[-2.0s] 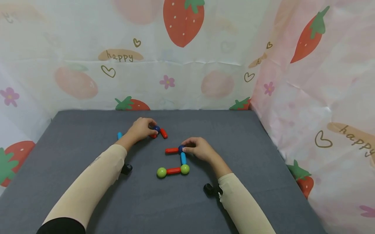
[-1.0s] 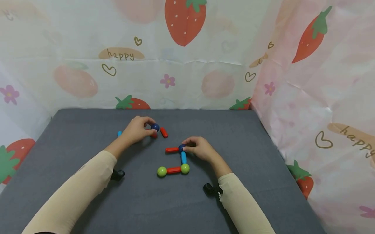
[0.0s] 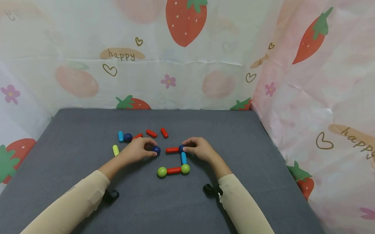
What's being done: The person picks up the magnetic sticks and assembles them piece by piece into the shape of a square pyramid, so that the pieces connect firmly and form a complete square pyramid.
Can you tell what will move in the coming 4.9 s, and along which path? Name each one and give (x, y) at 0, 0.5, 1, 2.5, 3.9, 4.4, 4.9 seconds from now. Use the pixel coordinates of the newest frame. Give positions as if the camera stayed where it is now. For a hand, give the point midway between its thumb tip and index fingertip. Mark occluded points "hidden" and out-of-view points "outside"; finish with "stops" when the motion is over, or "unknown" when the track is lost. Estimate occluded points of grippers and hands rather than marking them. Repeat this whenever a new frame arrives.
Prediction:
left hand: (157, 148) (159, 149) (162, 149) (163, 132) (166, 133) (166, 129) (163, 132)

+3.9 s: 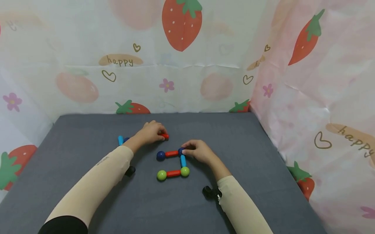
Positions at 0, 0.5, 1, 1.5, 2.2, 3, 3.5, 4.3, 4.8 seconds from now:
red magnetic stick: (164, 136) (163, 132) (160, 134) (156, 143) (158, 158) (161, 164) stops
left hand: (165, 136) (165, 132) (162, 135) (158, 141) (159, 155) (161, 161) stops

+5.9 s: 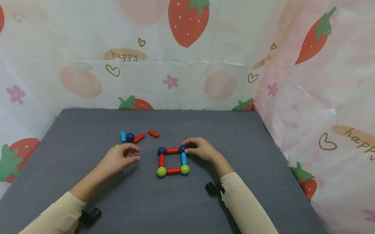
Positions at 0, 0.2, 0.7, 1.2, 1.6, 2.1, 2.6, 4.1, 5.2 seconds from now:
yellow-green magnetic stick: (119, 151) (119, 151) (119, 151) (118, 152) (119, 151) (128, 148) (141, 153) (161, 165) (161, 165)
left hand: (142, 153) (135, 152) (123, 150) (124, 152) (126, 152) (132, 148) (143, 150) (162, 162) (162, 147)

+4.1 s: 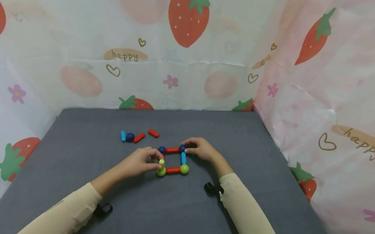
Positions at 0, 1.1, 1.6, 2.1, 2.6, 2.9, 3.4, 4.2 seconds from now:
dark blue magnetic ball: (162, 150) (162, 150) (161, 151) (161, 152) (159, 157) (160, 162) (164, 166) (163, 167)
red magnetic stick: (162, 157) (162, 157) (161, 158) (161, 161) (165, 165) (170, 166) (175, 167) (175, 167)
yellow-green magnetic stick: (161, 165) (161, 165) (162, 165) (164, 165) (174, 166) (182, 163) (188, 162) (187, 162)
left hand: (162, 162) (162, 147) (162, 148) (162, 149) (160, 154) (160, 159) (163, 164) (162, 154)
right hand: (181, 145) (181, 146) (180, 144) (184, 160) (185, 153) (184, 147) stops

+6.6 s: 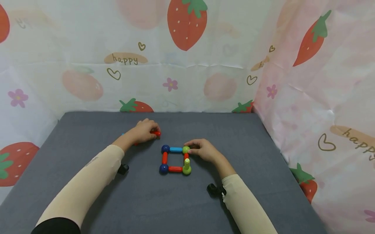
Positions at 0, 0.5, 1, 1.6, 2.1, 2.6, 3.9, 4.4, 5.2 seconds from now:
red magnetic stick: (156, 133) (154, 130) (156, 141) (161, 156) (163, 162) stops
left hand: (158, 134) (157, 131) (158, 141) (162, 154) (165, 160) (166, 161) (165, 145) (166, 147) (167, 147)
right hand: (184, 146) (184, 146) (184, 146) (184, 146) (184, 146) (184, 146) (184, 146) (184, 146) (186, 166)

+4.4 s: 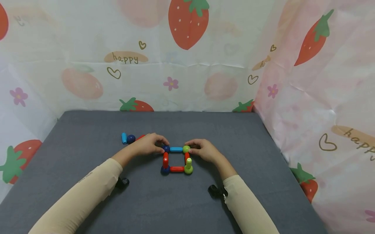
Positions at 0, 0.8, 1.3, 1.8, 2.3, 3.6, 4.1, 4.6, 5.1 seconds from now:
dark blue magnetic ball: (165, 170) (166, 171) (168, 172) (177, 173) (182, 171) stops
red magnetic stick: (177, 169) (177, 169) (179, 168) (184, 163) (185, 158) stops
yellow-green magnetic stick: (189, 163) (189, 163) (190, 159) (190, 149) (187, 145) stops
red magnetic stick: (166, 163) (166, 163) (168, 165) (178, 165) (183, 163) stops
left hand: (167, 146) (167, 147) (164, 149) (160, 157) (160, 162) (160, 163) (148, 142) (144, 135) (143, 137)
right hand: (185, 146) (186, 165) (187, 160) (186, 151) (184, 147) stops

